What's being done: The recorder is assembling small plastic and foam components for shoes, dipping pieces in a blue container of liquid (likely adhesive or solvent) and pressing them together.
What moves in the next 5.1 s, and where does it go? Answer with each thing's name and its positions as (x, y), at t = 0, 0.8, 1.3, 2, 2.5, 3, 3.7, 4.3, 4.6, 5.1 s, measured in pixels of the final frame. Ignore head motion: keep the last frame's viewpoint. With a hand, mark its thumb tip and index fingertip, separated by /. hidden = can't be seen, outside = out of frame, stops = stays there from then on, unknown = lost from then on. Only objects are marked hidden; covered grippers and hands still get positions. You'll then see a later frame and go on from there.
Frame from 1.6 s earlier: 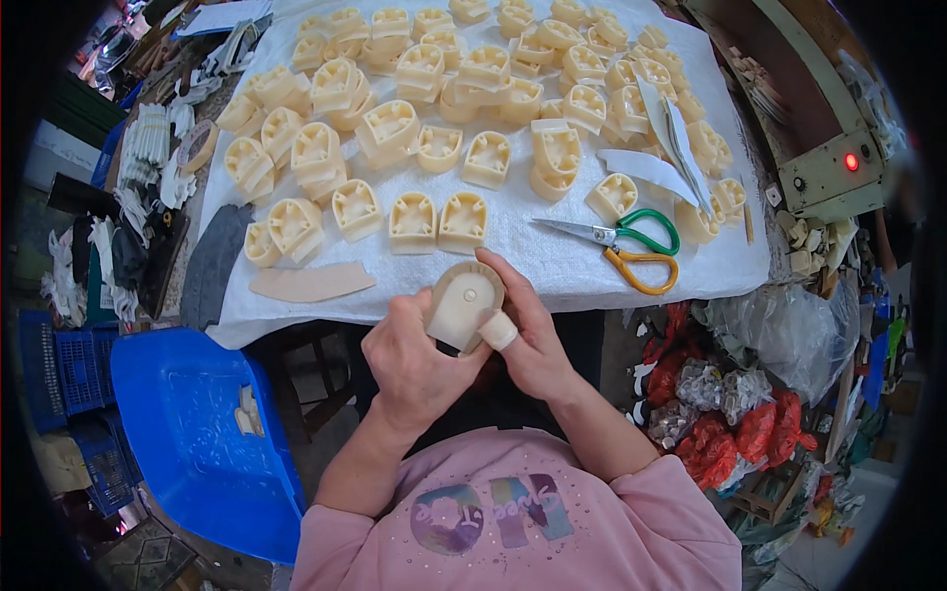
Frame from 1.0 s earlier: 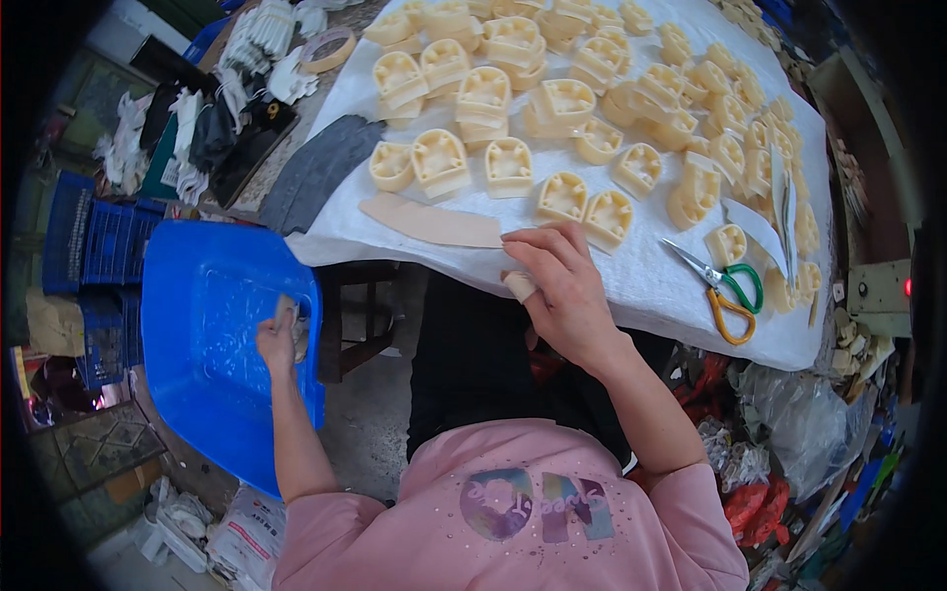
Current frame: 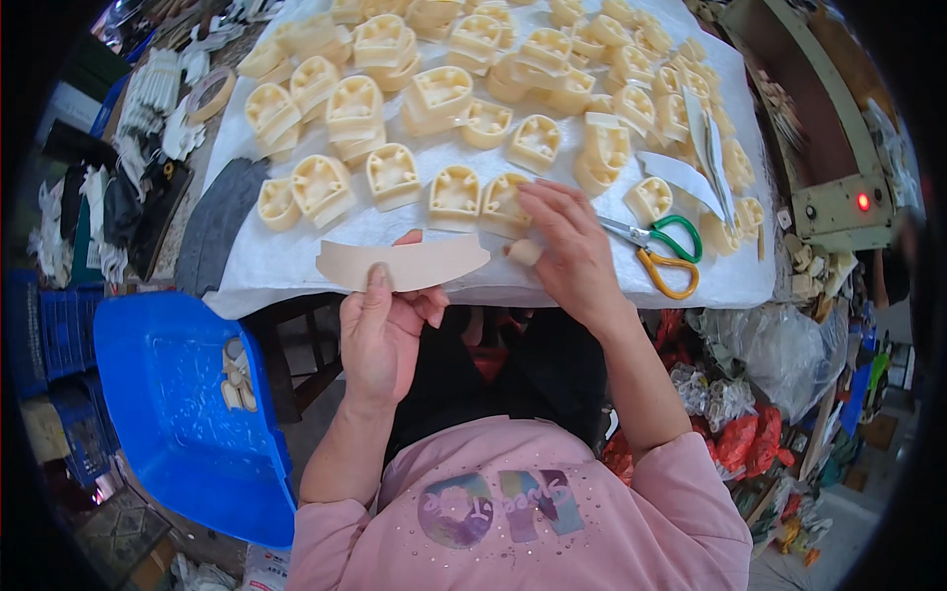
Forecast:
curved beige covering strip: (402, 263) (392, 246) (397, 262) (471, 301) (477, 293) (508, 283) (512, 290) (509, 304) (510, 301) (501, 303)
cream plastic shoe heel: (441, 92) (445, 85) (546, 251) (558, 334) (543, 312) (527, 293) (532, 296) (528, 310) stops
left hand: (371, 265)/(414, 235) (365, 250)/(396, 219) (380, 268)/(414, 236) (480, 316)/(521, 271) (434, 294)/(462, 257) (482, 290)/(499, 276) (498, 296)/(499, 258) (510, 297)/(515, 267) (502, 324)/(491, 303) (486, 313)/(489, 304)
right hand: (535, 245)/(524, 201) (452, 121)/(450, 83) (545, 272)/(565, 216) (550, 324)/(576, 309) (537, 317)/(559, 295) (544, 325)/(532, 302) (544, 316)/(537, 289) (538, 332)/(536, 304) (540, 332)/(534, 302) (540, 336)/(530, 309)

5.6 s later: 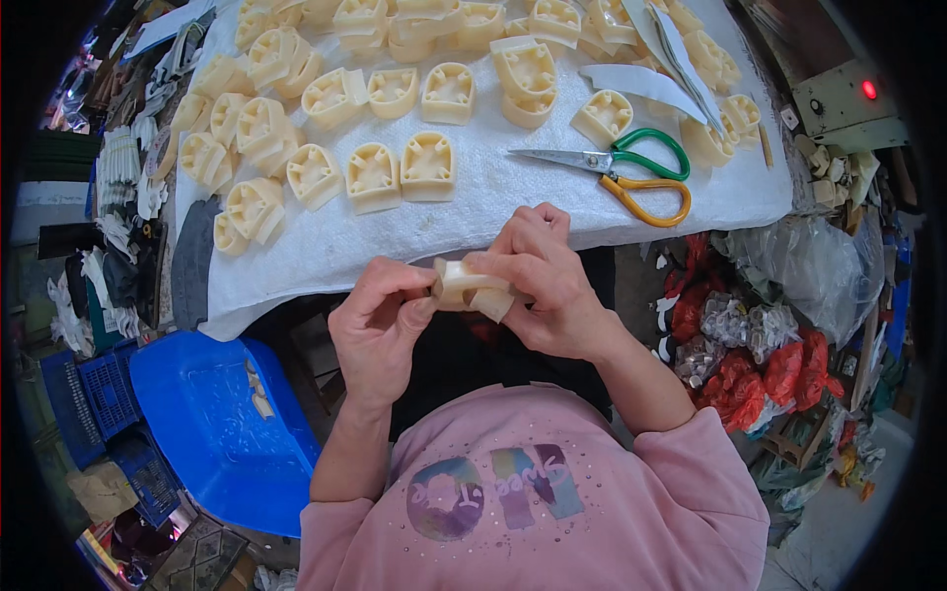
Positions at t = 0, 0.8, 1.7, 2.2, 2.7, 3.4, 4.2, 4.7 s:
curved beige covering strip: (441, 275) (444, 275) (476, 268) (444, 259) (478, 277) (482, 297) (487, 260) (459, 263)
cream plastic shoe heel: (462, 284) (470, 291) (471, 300) (461, 279) (477, 300) (473, 284) (490, 288) (468, 292)
left hand: (440, 300)/(427, 277) (474, 318)/(454, 307) (467, 336)/(463, 334) (463, 308)/(461, 306) (473, 318)/(456, 322) (460, 277)/(445, 280) (492, 316)/(488, 313) (458, 290)/(471, 227)
right hand: (493, 300)/(465, 272) (495, 299)/(469, 278) (544, 277)/(518, 259) (504, 285)/(482, 259) (486, 301)/(466, 242) (491, 270)/(484, 245) (507, 306)/(478, 226) (474, 329)/(471, 240)

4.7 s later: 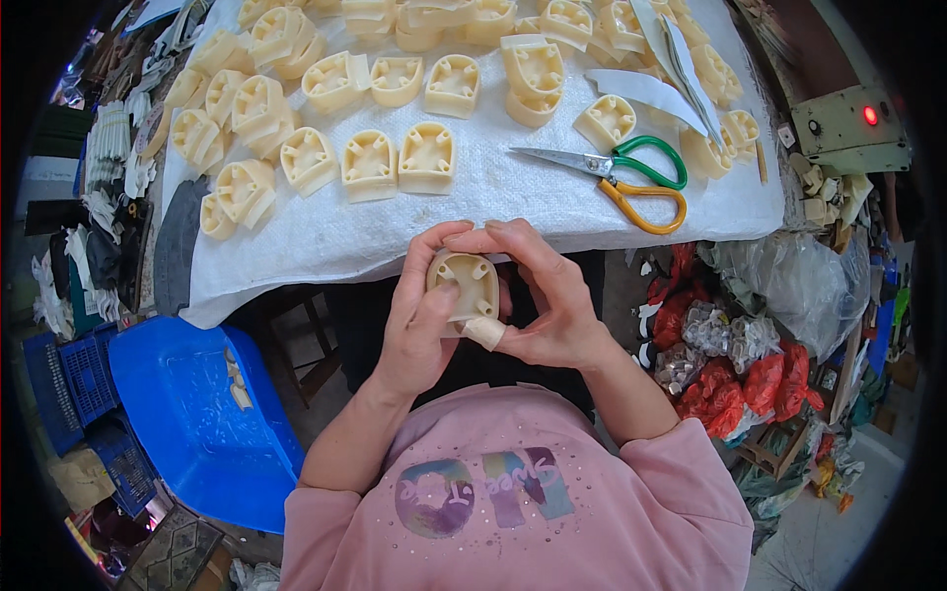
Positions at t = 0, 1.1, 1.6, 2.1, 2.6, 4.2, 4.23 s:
curved beige covering strip: (456, 257) (432, 253) (436, 262) (403, 223) (478, 298) (476, 259) (478, 256)
cream plastic shoe heel: (463, 288) (451, 284) (457, 292) (423, 262) (468, 275) (500, 268) (503, 265)
left hand: (454, 285)/(468, 222) (428, 272)/(428, 220) (431, 287)/(421, 223) (342, 252)/(400, 194) (481, 311)/(450, 231) (465, 310)/(494, 310) (476, 326)/(488, 312)
right hand: (466, 326)/(472, 234) (475, 285)/(448, 240) (467, 278)/(443, 242) (513, 246)/(491, 186) (508, 244)/(481, 225) (507, 249)/(476, 216) (515, 242)/(481, 215)

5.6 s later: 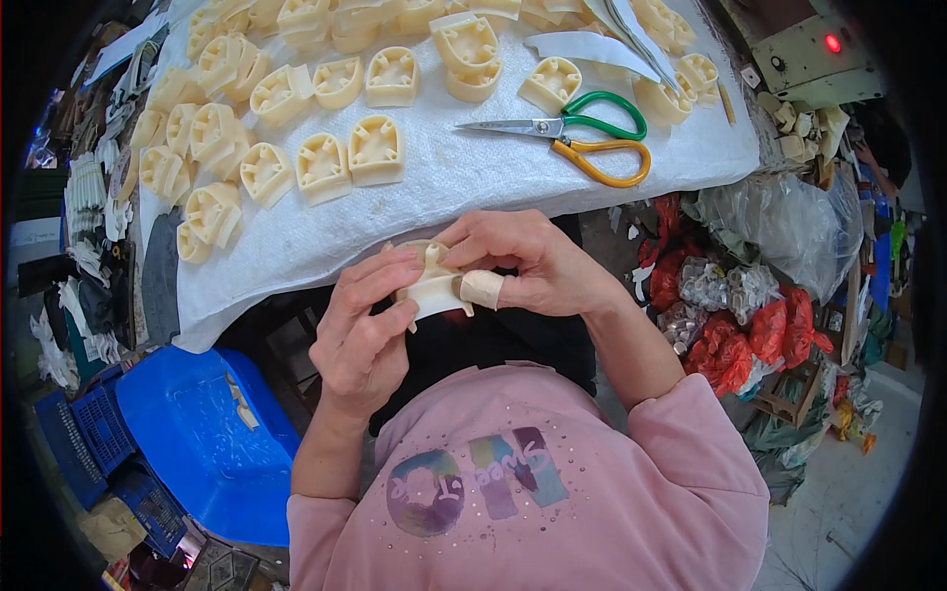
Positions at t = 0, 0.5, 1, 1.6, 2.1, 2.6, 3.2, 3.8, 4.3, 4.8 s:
curved beige covering strip: (419, 248) (418, 239) (436, 287) (397, 214) (403, 220) (404, 222) (401, 223) (405, 230) (411, 229) (384, 215)
cream plastic shoe heel: (434, 281) (434, 267) (453, 272) (407, 240) (404, 248) (405, 251) (401, 254) (405, 259) (409, 258) (396, 242)
scissors with green and yellow handles: (559, 133) (559, 133) (559, 133) (587, 206) (535, 296) (528, 296) (522, 297) (532, 303) (518, 311) (539, 298)
left hand: (419, 299)/(409, 305) (424, 291)/(413, 294) (476, 322)/(441, 279) (433, 270)/(402, 250) (426, 270)/(404, 265) (420, 273)/(406, 268) (407, 275)/(409, 267) (420, 280)/(410, 278) (436, 282)/(413, 278) (427, 274)/(393, 260)
right hand: (463, 292)/(445, 268) (474, 286)/(444, 237) (491, 256)/(466, 217) (569, 249)/(587, 157) (537, 340)/(519, 299) (528, 342)/(515, 306) (523, 343)/(507, 306) (535, 345)/(522, 324) (520, 354)/(514, 330) (525, 334)/(527, 272)

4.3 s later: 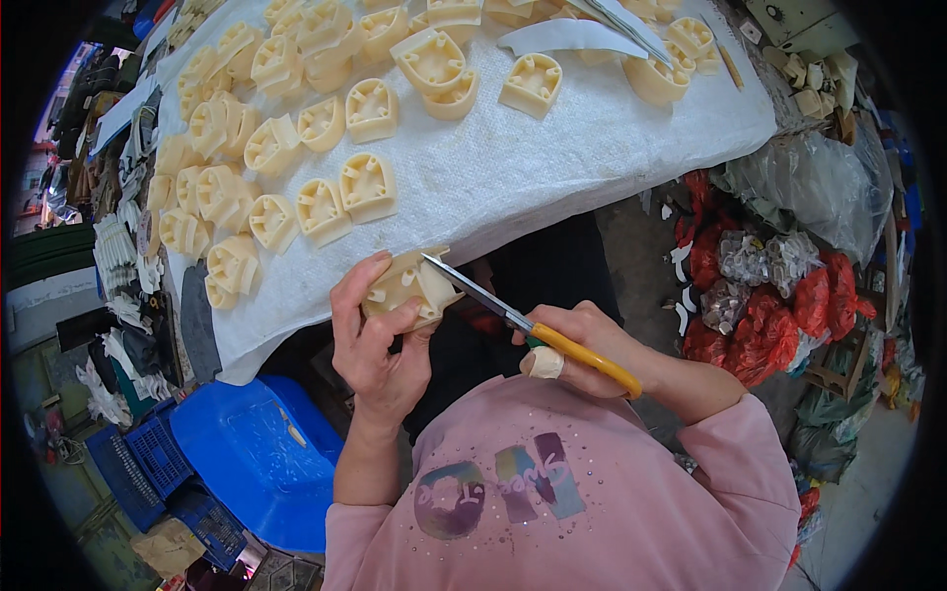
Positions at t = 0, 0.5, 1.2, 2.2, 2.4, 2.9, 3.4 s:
curved beige covering strip: (407, 260) (380, 251) (399, 227) (400, 224) (374, 296) (299, 446) (295, 432)
cream plastic shoe heel: (410, 288) (396, 274) (412, 242) (411, 241) (370, 273) (297, 443) (295, 430)
scissors with green and yellow handles: (528, 325) (548, 308) (550, 132) (559, 108) (508, 126) (527, 127) (501, 162)
left hand: (440, 307)/(414, 308) (430, 301)/(395, 292) (427, 272)/(411, 262) (427, 268)/(413, 259) (407, 299)/(369, 289) (309, 441)/(287, 441) (295, 426)/(277, 425)
right hand: (534, 367)/(525, 344) (539, 346)/(533, 284) (500, 182)/(490, 98) (514, 157)/(500, 89) (510, 160)/(486, 90) (548, 135)/(526, 98) (598, 213)/(577, 191)

